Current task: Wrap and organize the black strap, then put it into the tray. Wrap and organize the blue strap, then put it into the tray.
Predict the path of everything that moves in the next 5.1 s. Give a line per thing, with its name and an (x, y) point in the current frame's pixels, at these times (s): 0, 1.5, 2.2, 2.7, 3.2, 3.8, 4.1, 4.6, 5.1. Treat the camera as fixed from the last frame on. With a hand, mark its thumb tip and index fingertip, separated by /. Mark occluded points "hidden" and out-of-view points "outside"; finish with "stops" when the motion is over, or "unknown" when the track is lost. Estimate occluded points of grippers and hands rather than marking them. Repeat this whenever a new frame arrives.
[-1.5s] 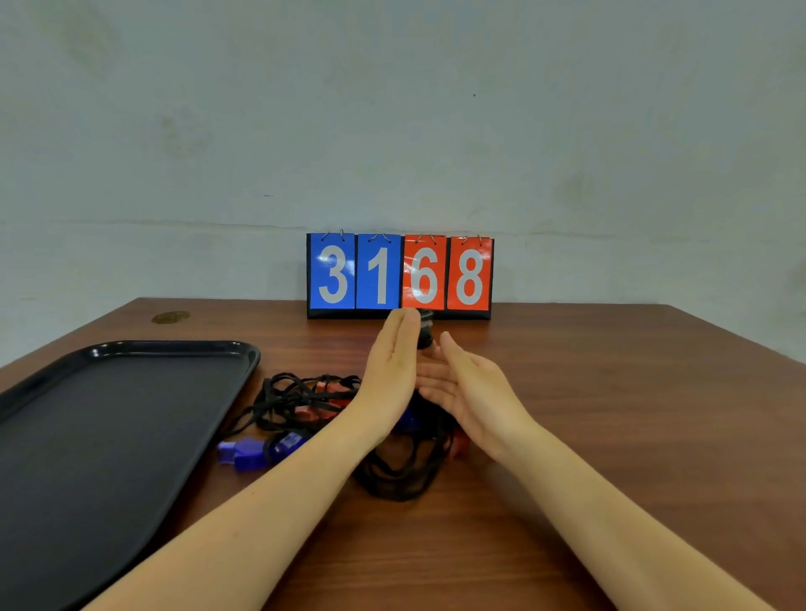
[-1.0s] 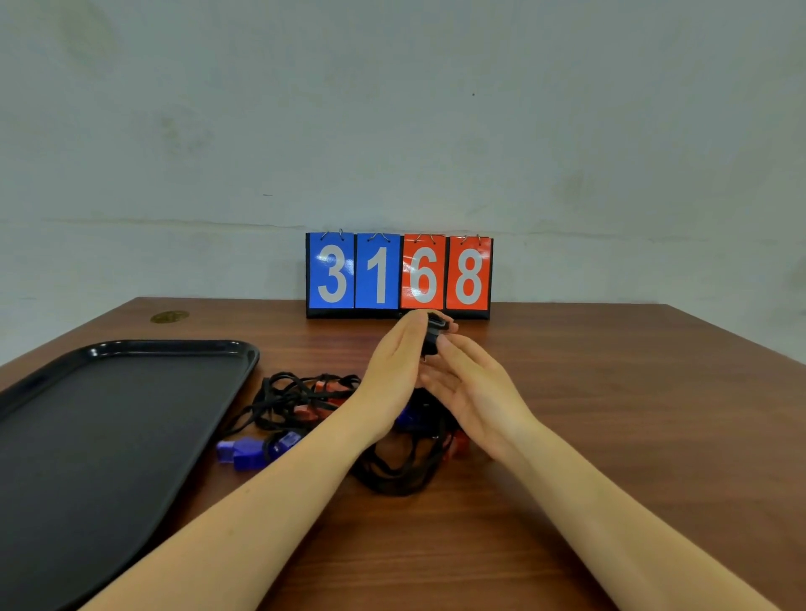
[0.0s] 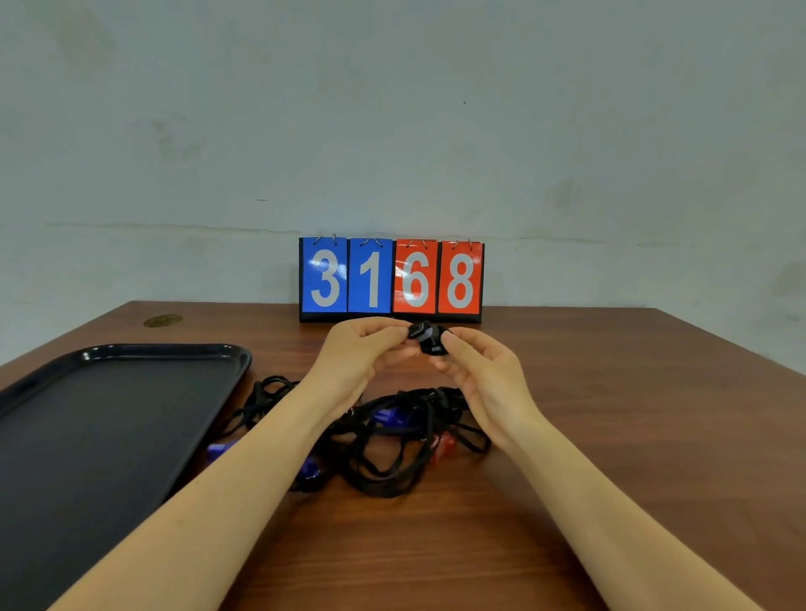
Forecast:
black whistle with black strap: (428, 338) (422, 355) (446, 347) (327, 370) outside outside outside stops
blue whistle with black strap: (222, 451) (222, 451) (222, 451) (222, 451) (222, 451) (222, 451) (235, 429) (254, 397) (270, 371)
left hand: (406, 331)/(417, 324) (418, 344)/(433, 337) (405, 322)/(422, 328) (229, 311)/(247, 299) outside outside outside (264, 439)/(273, 409) (273, 364)/(282, 368)
right hand: (441, 338)/(434, 333) (435, 349)/(431, 333) (450, 335)/(444, 329) (309, 353)/(312, 342) outside outside (91, 448)/(90, 449) (317, 481)/(329, 448) (452, 373)/(452, 381)

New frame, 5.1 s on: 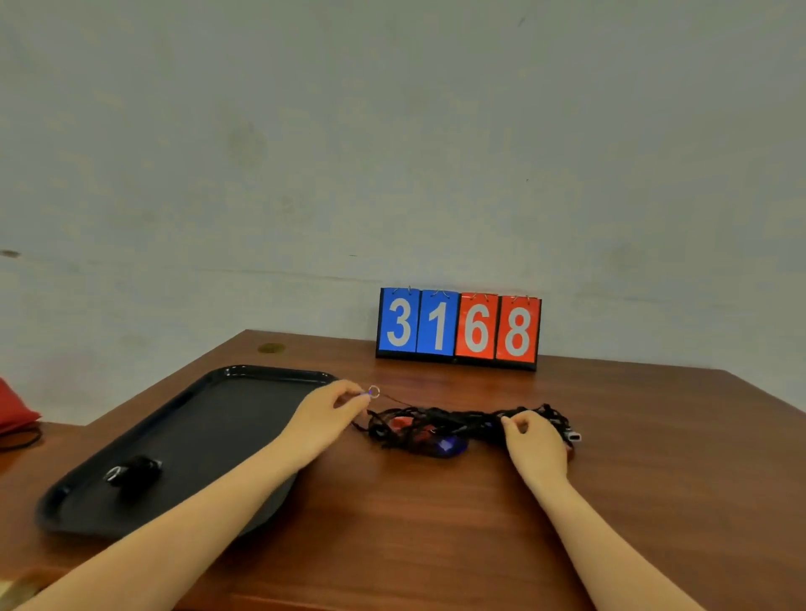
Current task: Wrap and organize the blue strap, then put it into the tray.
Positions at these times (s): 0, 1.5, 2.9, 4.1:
blue whistle with black strap: (361, 398) (387, 370) (418, 378) (427, 380)
left hand: (369, 394)/(374, 397) (388, 355)/(397, 357) (417, 371)/(420, 362) (431, 380)/(435, 365)
right hand: (507, 415)/(506, 422) (537, 370)/(535, 387) (483, 370)/(472, 382) (453, 391)/(445, 403)

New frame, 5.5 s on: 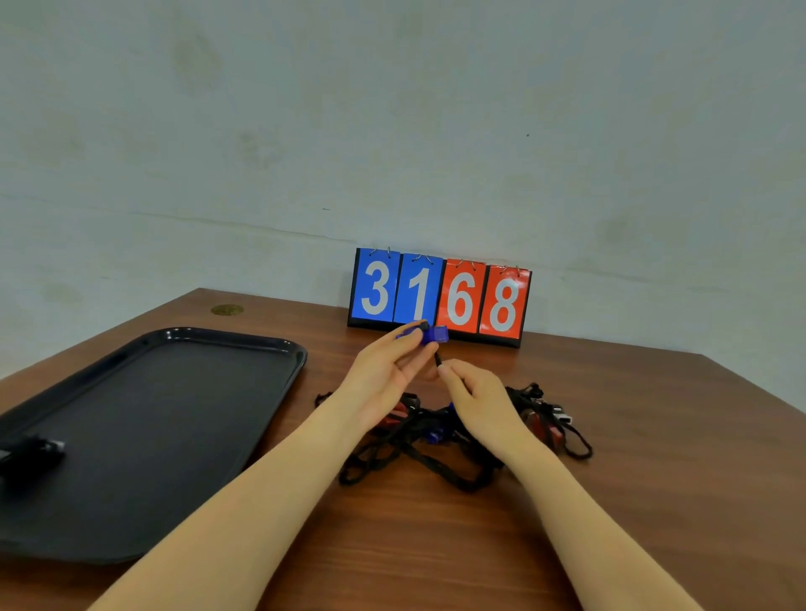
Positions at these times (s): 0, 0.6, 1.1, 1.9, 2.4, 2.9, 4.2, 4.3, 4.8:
blue whistle with black strap: (432, 334) (414, 366) (459, 366) (423, 357) (456, 375) (439, 328) (460, 367) (453, 347) (432, 355)
left hand: (420, 334)/(428, 323) (417, 364)/(427, 349) (448, 368)/(460, 351) (413, 355)/(417, 337) (447, 372)/(463, 352) (425, 335)/(433, 320) (445, 363)/(463, 346) (437, 345)/(451, 330) (425, 346)/(433, 329)
right hand: (439, 368)/(421, 376) (433, 374)/(425, 389) (468, 353)/(455, 359) (430, 382)/(422, 392) (475, 346)/(462, 358) (454, 357)/(445, 379) (486, 338)/(477, 344) (481, 338)/(473, 347) (446, 366)/(442, 360)

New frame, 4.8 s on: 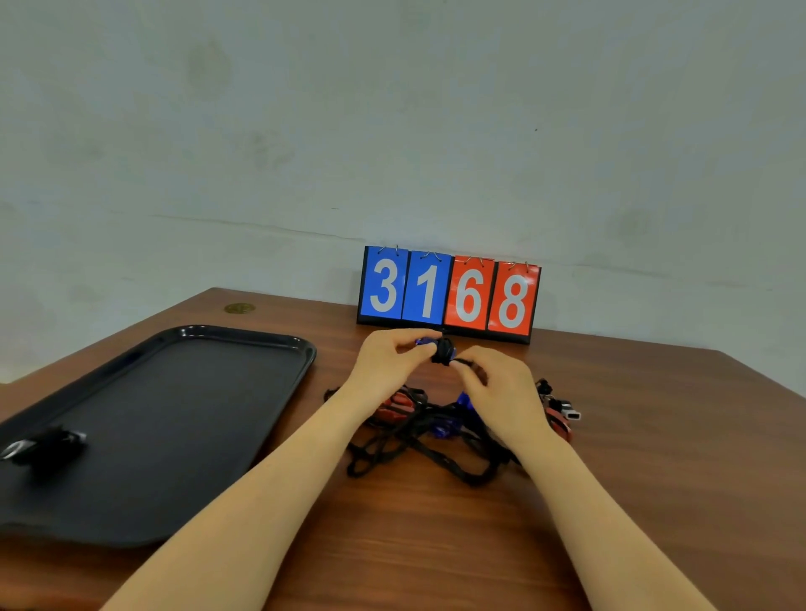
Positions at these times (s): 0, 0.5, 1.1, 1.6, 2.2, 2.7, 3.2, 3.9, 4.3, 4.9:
blue whistle with black strap: (438, 350) (446, 361) (444, 346) (443, 344) (440, 344) (430, 336) (435, 344) (436, 341) (444, 356) (444, 358)
left hand: (432, 341)/(439, 324) (440, 345)/(457, 345) (439, 334)/(455, 334) (440, 322)/(456, 335) (436, 331)/(450, 341) (423, 321)/(444, 327) (430, 329)/(448, 341) (432, 329)/(447, 336) (446, 338)/(455, 348) (453, 341)/(452, 357)
right hand: (453, 361)/(449, 355) (457, 354)/(450, 358) (461, 344)/(449, 340) (460, 350)/(452, 339) (464, 341)/(461, 339) (446, 350)/(455, 327) (462, 342)/(461, 346) (450, 352)/(449, 347) (458, 349)/(451, 340) (461, 343)/(445, 336)

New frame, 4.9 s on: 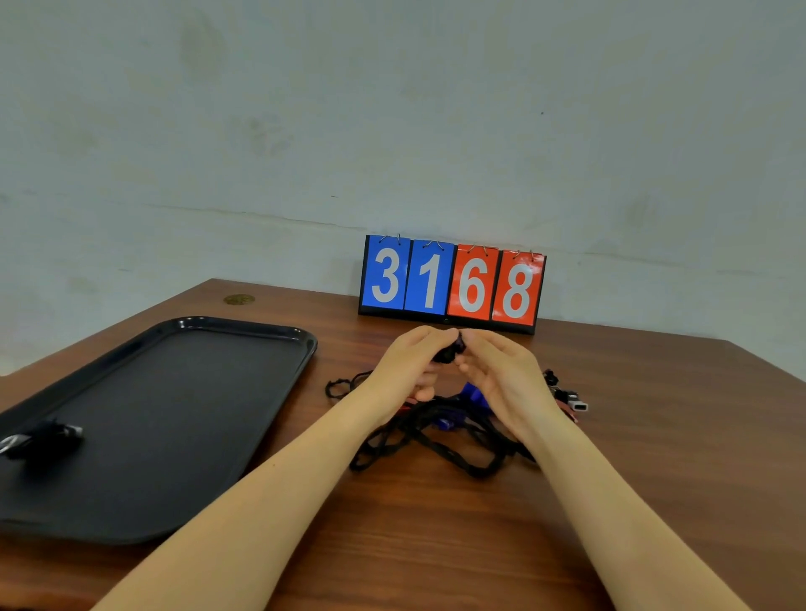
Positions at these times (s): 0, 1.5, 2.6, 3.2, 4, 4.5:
blue whistle with black strap: (448, 349) (441, 345) (427, 337) (444, 353) (452, 342) (446, 342)
left hand: (457, 331)/(457, 347) (443, 316)/(458, 353) (424, 319)/(439, 331) (444, 334)/(457, 339) (461, 325)/(474, 337) (439, 317)/(458, 341)
right hand: (466, 334)/(449, 327) (456, 339)/(440, 345) (455, 342)/(445, 333) (464, 337)/(455, 331) stops

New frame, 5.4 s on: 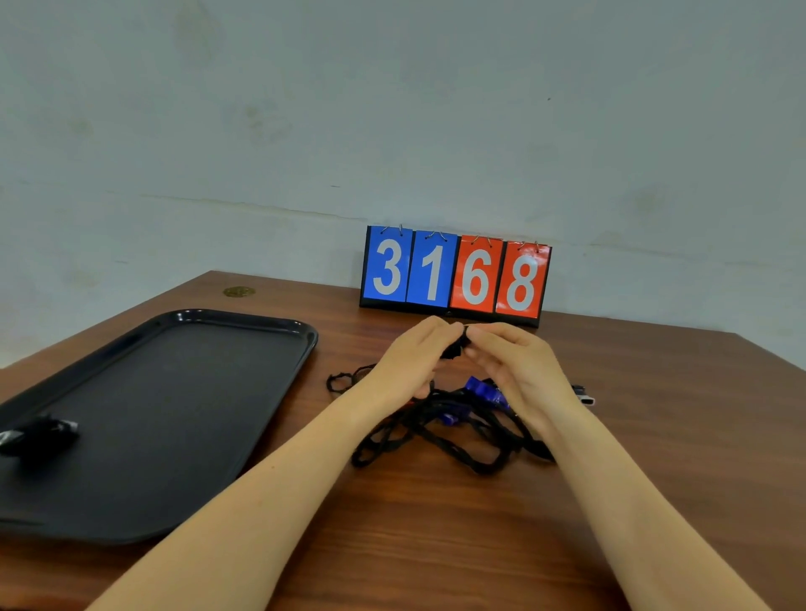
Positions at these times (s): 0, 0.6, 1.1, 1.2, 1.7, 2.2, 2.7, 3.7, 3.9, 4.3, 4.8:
blue whistle with black strap: (453, 343) (452, 339) (456, 342) (460, 344) (448, 337) (451, 333) (442, 343) (314, 392) (161, 433) (84, 452) (88, 446)
left hand: (457, 325)/(459, 348) (458, 323)/(463, 341) (465, 329)/(472, 340) (466, 331)/(471, 344) (450, 324)/(459, 340) (451, 306)/(468, 343) (442, 326)/(459, 347) (239, 305)/(259, 297) (59, 356)/(93, 354) outside (60, 367)/(80, 345)
right hand: (471, 331)/(461, 324) (463, 325)/(464, 311) (470, 334)/(467, 326) (471, 335)/(473, 329) (462, 330)/(454, 325) (468, 319)/(460, 301) (457, 336)/(446, 329) (299, 376)/(312, 372) (147, 413)/(182, 433) (77, 413)/(126, 421) (198, 381)/(209, 384)

